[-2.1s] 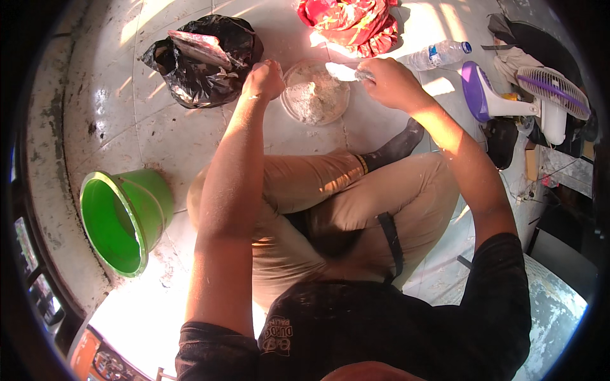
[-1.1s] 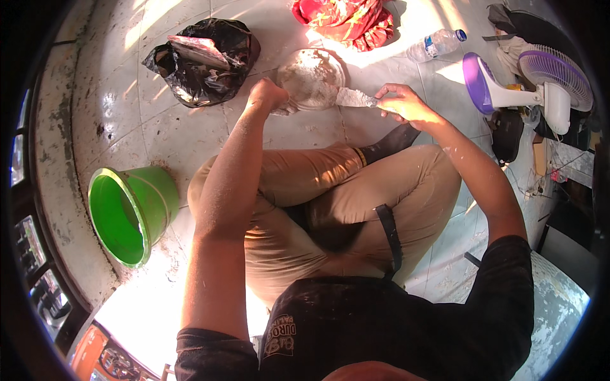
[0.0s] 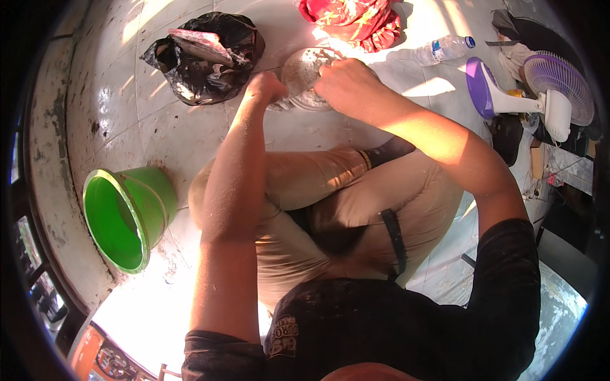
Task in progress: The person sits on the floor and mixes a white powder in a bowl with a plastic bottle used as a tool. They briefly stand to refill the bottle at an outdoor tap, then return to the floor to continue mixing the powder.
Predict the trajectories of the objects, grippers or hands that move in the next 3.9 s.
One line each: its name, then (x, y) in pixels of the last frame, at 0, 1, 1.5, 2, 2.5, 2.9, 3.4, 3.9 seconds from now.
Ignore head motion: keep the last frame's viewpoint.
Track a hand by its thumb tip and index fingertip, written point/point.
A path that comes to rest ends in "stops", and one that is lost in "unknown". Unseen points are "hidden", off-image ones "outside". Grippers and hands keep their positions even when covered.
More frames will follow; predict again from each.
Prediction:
clear plastic water bottle: (440, 50) (440, 50) (440, 50) (444, 46) (490, 50) outside outside hidden
blue bottle cap: (470, 42) (470, 42) (470, 42) (465, 40) (534, 56) hidden hidden hidden
putty knife: (316, 87) (324, 72) (330, 89) (344, 101) stops
left hand: (282, 93)/(274, 87) (284, 91)/(282, 86) (279, 91)/(271, 86) (262, 99)/(253, 80) (207, 264)/(189, 265) (219, 252)/(195, 257) (232, 254)/(203, 258) (228, 256)/(200, 264)
right hand: (336, 90)/(335, 89) (340, 68)/(338, 67) (353, 114)/(337, 96) (463, 42)/(469, 27) (516, 45)/(527, 48) unknown

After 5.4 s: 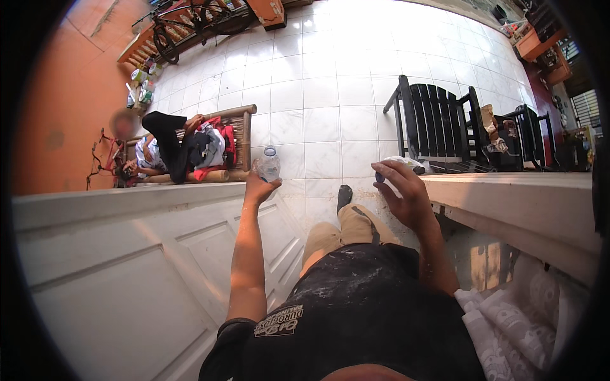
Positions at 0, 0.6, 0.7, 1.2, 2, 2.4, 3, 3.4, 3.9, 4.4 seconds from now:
clear plastic water bottle: (269, 166) (319, 24) (329, 11) outside outside outside outside outside outside outside
blue bottle cap: (379, 176) (422, 54) (426, 46) (443, 0) hidden hidden hidden hidden outside outside
left hand: (279, 178)/(267, 164) (319, 33)/(318, 20) (324, 19)/(327, 7) (316, 0)/outside outside outside outside outside outside outside
right hand: (378, 184)/(375, 166) (417, 60)/(424, 57) (423, 53)/(429, 52) (439, 4)/(443, 5) (427, 5)/(428, 6) (444, 4)/(445, 4) (466, 2)/(467, 4) outside outside outside

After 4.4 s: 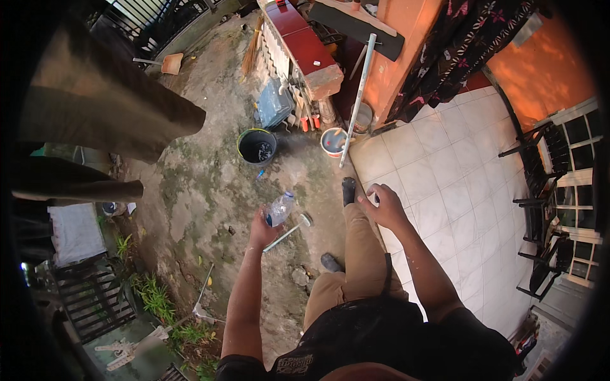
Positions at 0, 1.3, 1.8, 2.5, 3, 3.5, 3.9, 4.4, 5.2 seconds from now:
clear plastic water bottle: (279, 210) (286, 115) (287, 117) (291, 115) (288, 112) (286, 109) (289, 105) (290, 112) (291, 118)
blue bottle cap: (375, 199) (300, 78) (322, 122) (322, 132) hidden hidden hidden hidden hidden
left hand: (282, 226)/(271, 208) (292, 120)/(281, 110) (294, 121)/(282, 111) (293, 108)/(289, 109) (279, 112)/(285, 116) (283, 121)/(287, 122) (288, 114)/(293, 115) (295, 114)/(285, 111) (298, 126)/(287, 111)
right hand: (360, 200)/(370, 196) (294, 83)/(288, 78) (316, 124)/(311, 119) (316, 133)/(313, 130) (286, 116)/(296, 115) (280, 113)/(286, 111) (286, 114)/(291, 105) (288, 115)/(290, 113) (284, 119)/(290, 113)

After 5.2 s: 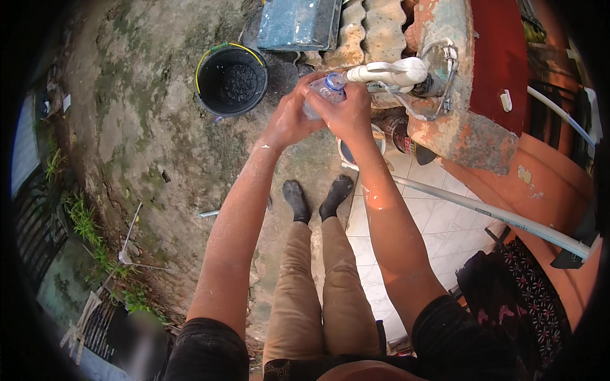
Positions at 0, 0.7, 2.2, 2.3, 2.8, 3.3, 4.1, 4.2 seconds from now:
clear plastic water bottle: (323, 96) (304, 96) (318, 101) (324, 93) (331, 88) (329, 72) stops
blue bottle cap: hidden hidden hidden hidden hidden (367, 149) (369, 177) (369, 177)
left hand: (328, 120)/(323, 74) (312, 140)/(294, 113) (313, 140)/(285, 100) (312, 137)/(283, 98) (331, 127)/(301, 85) (317, 94)/(276, 59) (313, 96)/(271, 67) (313, 96)/(270, 67)
right hand: (306, 96)/(326, 82) (317, 62)/(313, 62) (312, 89)/(326, 87) (311, 92)/(328, 85) (315, 92)/(334, 82) (340, 132)/(354, 121) (352, 161)/(351, 158) (351, 161)/(351, 159)

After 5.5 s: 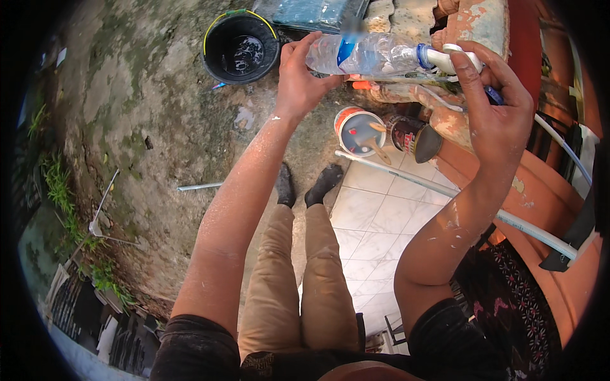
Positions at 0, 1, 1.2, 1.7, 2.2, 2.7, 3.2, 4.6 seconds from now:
clear plastic water bottle: (365, 54) (368, 58) (370, 59) (369, 58) (366, 60) (358, 52) (341, 58) (388, 372)
blue bottle cap: (493, 95) (489, 96) (488, 96) (485, 93) (487, 91) (486, 76) hidden hidden
white tap handle: (462, 56) (460, 56) (461, 57) (459, 55) (459, 57) (465, 54) (467, 43) hidden
left hand: (342, 77)/(320, 36) (349, 75)/(335, 38) (351, 76)/(335, 40) (354, 78)/(337, 43) (356, 80)/(341, 44) (358, 76)/(339, 44) (350, 91)/(336, 62) (378, 374)/(387, 372)
right hand: (451, 57)/(461, 44) (451, 57)/(455, 45) (451, 55)/(454, 44) (447, 55)/(451, 43) (445, 58)/(454, 46) (456, 49)/(471, 76) (467, 64)/(469, 67) (279, 348)/(276, 347)

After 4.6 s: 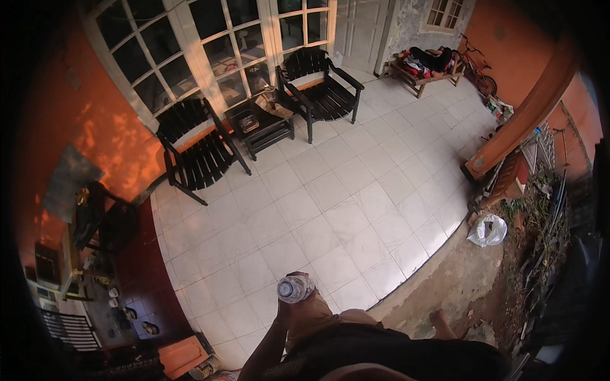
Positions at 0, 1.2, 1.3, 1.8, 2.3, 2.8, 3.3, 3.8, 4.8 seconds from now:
clear plastic water bottle: (295, 289) (396, 59) (392, 49) (368, 34) (343, 19) (308, 11) (273, 18) (256, 26) (255, 67)
left hand: (318, 292)/(304, 276) (400, 65)/(395, 60) (398, 55)/(393, 50) (378, 35)/(370, 34) (351, 19)/(344, 19) (315, 11)/(308, 11) (277, 17)/(271, 18) (254, 28)/(250, 28) (256, 66)/(253, 67)
right hand: (425, 314)/(426, 315) (436, 142)/(438, 145) (429, 143)/(431, 145) (419, 81)/(421, 82) (374, 47)/(375, 48) (322, 14)/(321, 15) (290, 7)/(290, 8) (254, 28)/(254, 29) (253, 64)/(248, 66)

